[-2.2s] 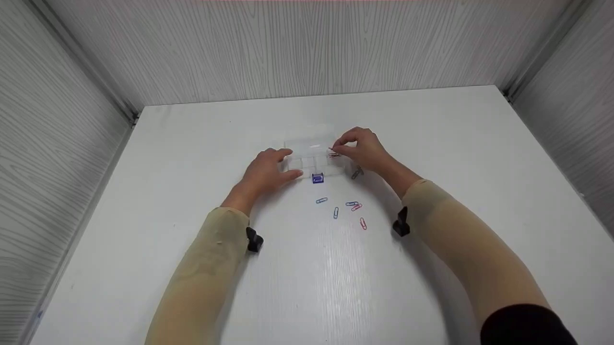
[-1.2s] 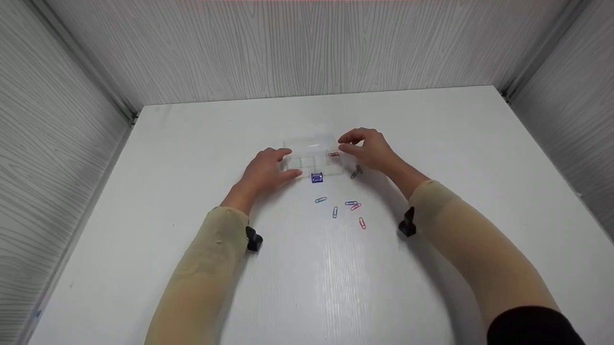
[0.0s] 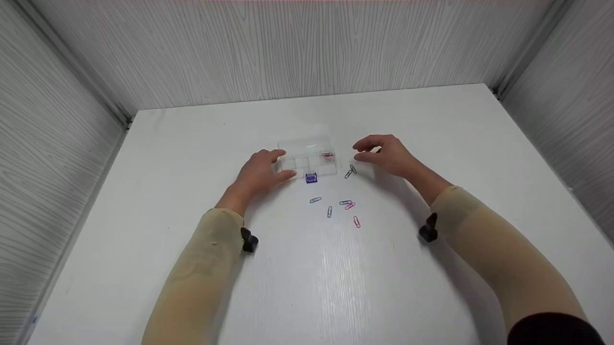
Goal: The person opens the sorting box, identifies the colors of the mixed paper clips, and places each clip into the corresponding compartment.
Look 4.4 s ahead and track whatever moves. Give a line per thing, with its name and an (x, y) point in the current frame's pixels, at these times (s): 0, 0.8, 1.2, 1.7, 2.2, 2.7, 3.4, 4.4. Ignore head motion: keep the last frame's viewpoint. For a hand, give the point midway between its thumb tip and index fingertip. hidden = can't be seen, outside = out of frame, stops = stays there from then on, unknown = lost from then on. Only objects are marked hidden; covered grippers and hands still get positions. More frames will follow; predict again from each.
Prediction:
green paper clip: (353, 169) (353, 169) (353, 169) (352, 167) (353, 167) (354, 167) (356, 165) (336, 159)
right hand: (351, 149) (350, 154) (348, 160) (348, 163) (348, 163) (350, 163) (353, 161) (333, 150)

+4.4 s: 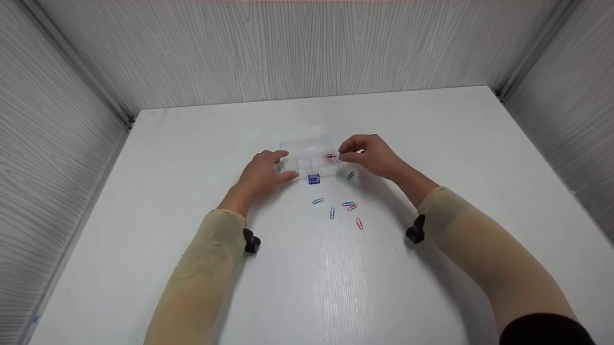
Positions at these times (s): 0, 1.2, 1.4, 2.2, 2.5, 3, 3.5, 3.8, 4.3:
green paper clip: (339, 160) (321, 170) stops
right hand: (336, 151) (344, 151) (347, 155) (347, 168) stops

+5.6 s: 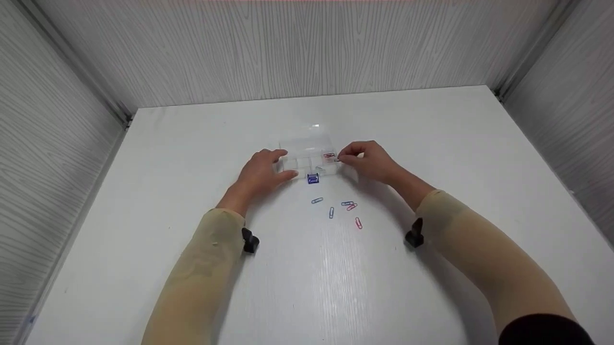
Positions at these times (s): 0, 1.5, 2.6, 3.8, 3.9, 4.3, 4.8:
right hand: (336, 155) (340, 158) (356, 208) (353, 218) stops

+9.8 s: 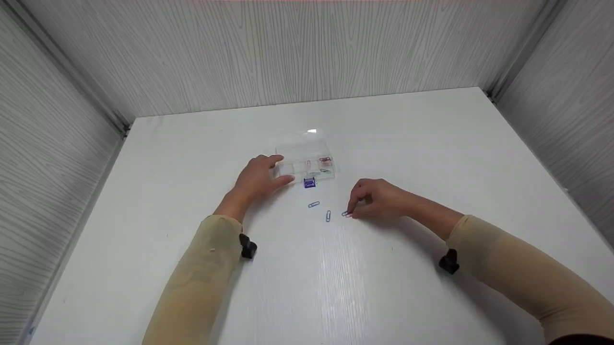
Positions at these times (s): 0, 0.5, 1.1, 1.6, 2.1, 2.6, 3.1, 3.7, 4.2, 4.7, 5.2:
pink paper clip: (349, 215) (349, 215) (350, 215) (350, 216) (351, 217) (349, 216) (348, 198) (319, 156) (310, 151) (311, 164) (311, 164)
right hand: (347, 209) (347, 210) (346, 211) (347, 213) (348, 212) (347, 213) (346, 194) (317, 152) (307, 144) (315, 145) (327, 160)

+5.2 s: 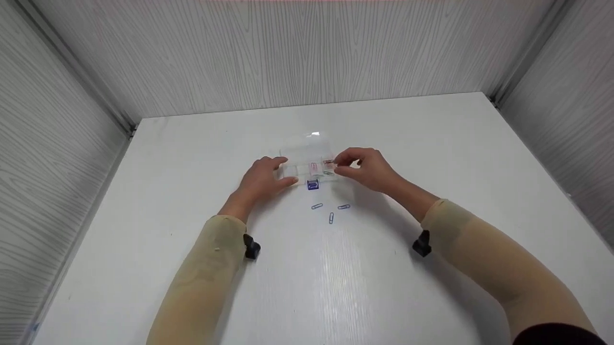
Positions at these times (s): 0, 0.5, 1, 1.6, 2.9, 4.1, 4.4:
right hand: (330, 163) (340, 188) (339, 201) (339, 203) stops

